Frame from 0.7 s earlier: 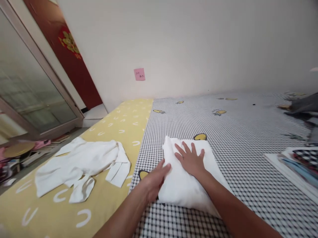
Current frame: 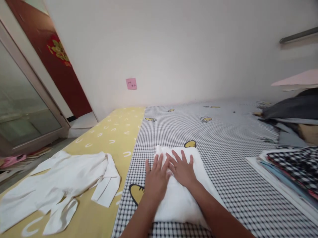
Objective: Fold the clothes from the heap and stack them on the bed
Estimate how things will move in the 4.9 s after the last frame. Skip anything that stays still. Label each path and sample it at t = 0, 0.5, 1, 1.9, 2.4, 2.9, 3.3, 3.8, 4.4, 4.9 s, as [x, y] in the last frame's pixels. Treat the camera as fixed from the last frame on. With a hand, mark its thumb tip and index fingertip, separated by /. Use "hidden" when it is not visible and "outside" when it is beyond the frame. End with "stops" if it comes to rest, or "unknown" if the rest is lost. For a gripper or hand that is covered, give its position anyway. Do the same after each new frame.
white collared shirt: [180, 186] [181, 183] [178, 182] [182, 180] [194, 212] hidden [203, 171] [186, 203] [190, 215] [191, 209]
left hand: [165, 170]/[168, 157] [167, 172]/[165, 160] [152, 169]/[148, 161] outside/[139, 216] outside unknown
right hand: [169, 163]/[167, 154] [194, 194]/[187, 177] [201, 203]/[193, 184] [178, 209]/[166, 188] [206, 233]/[186, 200] outside [214, 206]/[207, 170] outside/[216, 231] outside/[272, 225] [199, 172]/[200, 167]

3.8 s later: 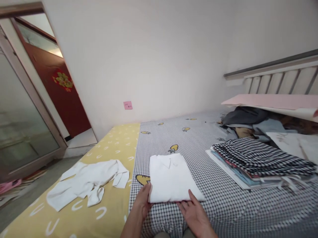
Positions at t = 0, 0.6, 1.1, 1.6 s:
white collared shirt: [171, 178] [174, 184] [177, 186] [176, 180]
left hand: [153, 184]/[151, 183] [150, 187]/[147, 182] [159, 169]/[154, 170] [165, 175]/[169, 180]
right hand: [188, 189]/[186, 188] [212, 184]/[212, 179] [180, 162]/[181, 160] unknown

